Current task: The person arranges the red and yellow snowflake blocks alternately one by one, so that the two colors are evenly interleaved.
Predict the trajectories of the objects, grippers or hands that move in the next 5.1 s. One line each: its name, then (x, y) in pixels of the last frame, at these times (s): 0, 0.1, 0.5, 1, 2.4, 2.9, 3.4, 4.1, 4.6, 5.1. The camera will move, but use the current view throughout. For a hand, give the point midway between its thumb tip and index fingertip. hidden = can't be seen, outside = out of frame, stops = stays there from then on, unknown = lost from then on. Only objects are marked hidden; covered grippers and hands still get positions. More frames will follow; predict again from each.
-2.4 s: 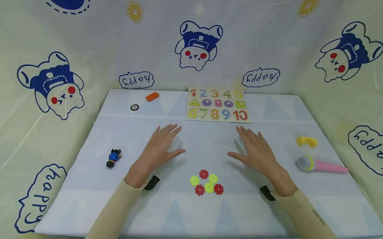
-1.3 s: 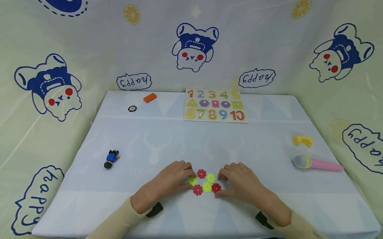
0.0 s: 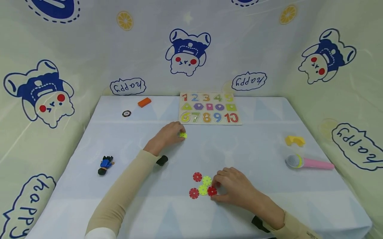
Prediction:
red snowflake block: (212, 191) (212, 191) (207, 159) (193, 135) stops
yellow snowflake block: (206, 181) (206, 181) (206, 181) (206, 181) (206, 181) (206, 181) (206, 176) (201, 137) stops
left hand: (183, 137) (183, 137) (183, 137) (183, 137) (190, 137) (190, 137) (190, 137) (190, 137) (190, 138) (194, 136)
right hand: (212, 194) (212, 193) (206, 162) (192, 138) (205, 165) (206, 183) (205, 179) (200, 139) stops

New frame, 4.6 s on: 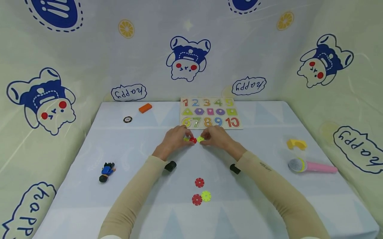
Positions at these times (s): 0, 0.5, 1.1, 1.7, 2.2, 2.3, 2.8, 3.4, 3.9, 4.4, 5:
red snowflake block: (199, 183) (199, 183) (199, 183) (199, 183) (200, 183) (200, 183) (206, 161) (213, 136) (208, 139) stops
left hand: (192, 142) (196, 141) (199, 141) (199, 140) (199, 140) (199, 140) (199, 140) (199, 141) (199, 141) (199, 140) (206, 139)
right hand: (199, 142) (201, 143) (197, 173) (196, 182) (198, 186) (198, 186) (204, 164) (211, 139) (207, 141) (208, 141) (206, 185)

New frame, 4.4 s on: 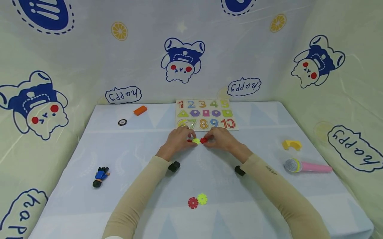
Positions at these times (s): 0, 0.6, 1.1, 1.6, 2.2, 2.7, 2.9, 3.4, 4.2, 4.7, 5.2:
yellow snowflake block: (202, 199) (202, 199) (202, 199) (202, 201) (206, 179) (212, 148) (213, 141) stops
left hand: (195, 142) (202, 141) (203, 142) (203, 142) (203, 142) (203, 142) (203, 142) (203, 142) (207, 141) (211, 141) (211, 142)
right hand: (204, 143) (202, 187) (199, 205) (200, 205) (203, 182) (210, 151) (211, 144) (210, 142) (210, 144) (194, 190) (191, 205)

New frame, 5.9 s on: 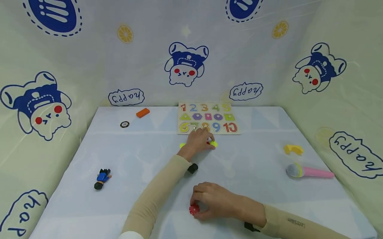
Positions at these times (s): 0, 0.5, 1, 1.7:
red snowflake block: (194, 210) (201, 193) (222, 143) (221, 143)
right hand: (191, 211) (199, 195) (220, 146) (219, 146)

